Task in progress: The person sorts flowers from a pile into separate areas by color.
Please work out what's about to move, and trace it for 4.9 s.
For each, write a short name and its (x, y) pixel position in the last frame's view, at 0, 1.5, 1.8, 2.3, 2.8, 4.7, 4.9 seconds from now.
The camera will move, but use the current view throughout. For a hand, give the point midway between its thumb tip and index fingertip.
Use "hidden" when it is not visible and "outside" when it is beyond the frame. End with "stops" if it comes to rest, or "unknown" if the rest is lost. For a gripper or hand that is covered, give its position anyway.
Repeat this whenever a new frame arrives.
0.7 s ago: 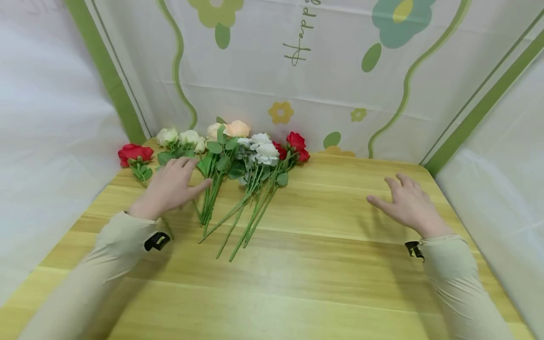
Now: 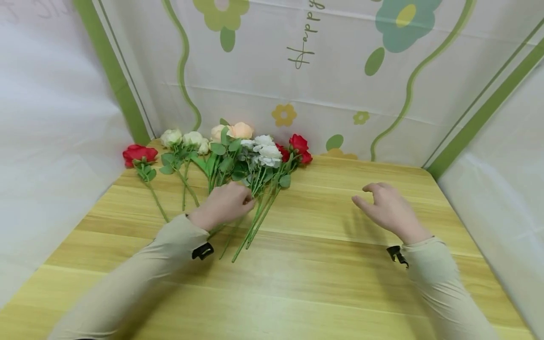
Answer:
red rose with broad leaves: (279, 178) (296, 168) (311, 159) (322, 163) (327, 172) hidden (419, 195)
left hand: (248, 207) (288, 202) (303, 198) (315, 205) (321, 215) (272, 203) (266, 206)
right hand: (361, 195) (339, 200) (328, 194) (316, 193) (318, 201) unknown

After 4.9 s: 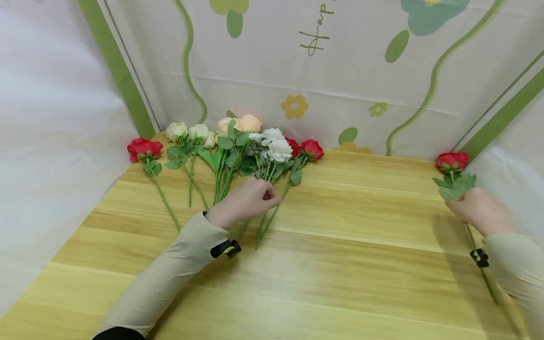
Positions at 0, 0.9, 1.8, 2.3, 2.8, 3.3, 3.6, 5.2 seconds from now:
red rose with short stem: (290, 185) (293, 183) (310, 182) (323, 163) (335, 163) (341, 166) (346, 164) hidden
left hand: (276, 206) (279, 207) (293, 208) (318, 202) (331, 208) (335, 211) (336, 212) (293, 213)
right hand: (453, 206) (357, 190) (340, 200) (333, 200) (331, 196) stops

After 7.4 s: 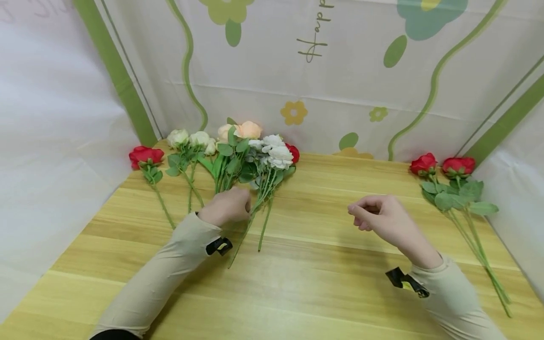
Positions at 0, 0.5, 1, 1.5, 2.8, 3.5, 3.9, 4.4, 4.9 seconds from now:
white flower with pink sprig: (264, 190) (267, 182) (285, 161) (292, 163) (308, 172) (392, 195) (399, 206) (396, 208) (395, 208)
left hand: (239, 214) (251, 203) (287, 192) (302, 203) (311, 217) (286, 215) (284, 220) (278, 223) (262, 213)
right hand: (350, 213) (343, 218) (329, 227) (311, 232) (316, 240) (406, 236) (422, 244) (420, 249) (400, 231)

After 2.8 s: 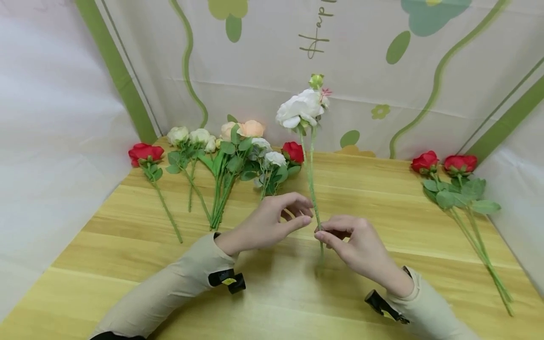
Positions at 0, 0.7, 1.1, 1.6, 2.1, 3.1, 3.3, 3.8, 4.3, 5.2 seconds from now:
white flower with pink sprig: (310, 170) (394, 193) (401, 205) (398, 206) stops
large red rose: (280, 181) (280, 181) (280, 181) (280, 181) (280, 181) (279, 193) (284, 192) (316, 187) (343, 175) (340, 169)
left hand: (313, 216) (287, 213) (285, 218) (279, 221) (263, 211) (264, 231) (264, 229) (293, 229) (317, 241) (320, 251)
right hand: (318, 238) (408, 235) (424, 243) (422, 248) (402, 230) (341, 230) (339, 232) (329, 229) (320, 224) (325, 221)

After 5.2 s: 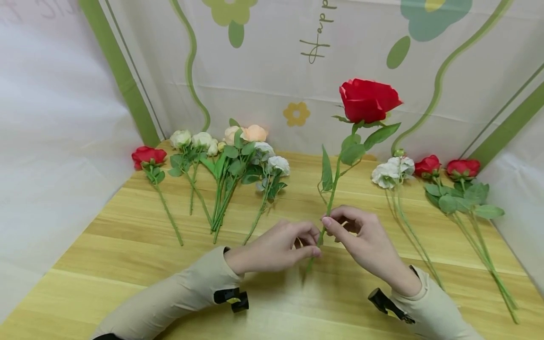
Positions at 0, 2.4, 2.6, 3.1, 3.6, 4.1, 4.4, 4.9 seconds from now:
large red rose: (338, 170) hidden (462, 205) stops
white flower spray with leaves: (269, 190) (269, 190) (269, 190) (269, 190) (269, 190) (266, 191) (271, 190) (297, 186)
left hand: (320, 254) (249, 225) (249, 220) (248, 213) (253, 225) (248, 234) (251, 229) (281, 220)

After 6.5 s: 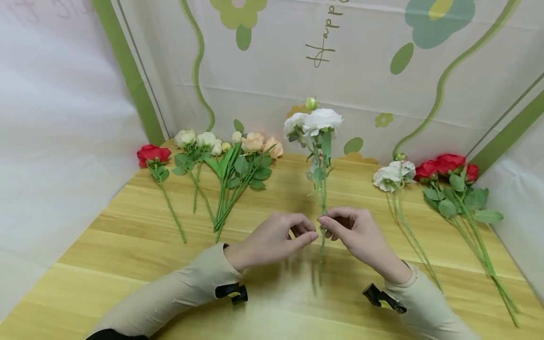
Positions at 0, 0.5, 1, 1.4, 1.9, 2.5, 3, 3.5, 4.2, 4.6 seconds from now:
white flower spray with leaves: (321, 179) (376, 177) (421, 192) (419, 194) (422, 200) (403, 207) stops
left hand: (317, 239) (310, 235) (305, 234) (303, 236) (303, 237) (302, 238) (288, 227) (230, 192) (230, 205) (231, 204)
right hand: (322, 223) (381, 207) (440, 227) (444, 229) (442, 238) (423, 241) (424, 240) (405, 218) (365, 226) (360, 226)

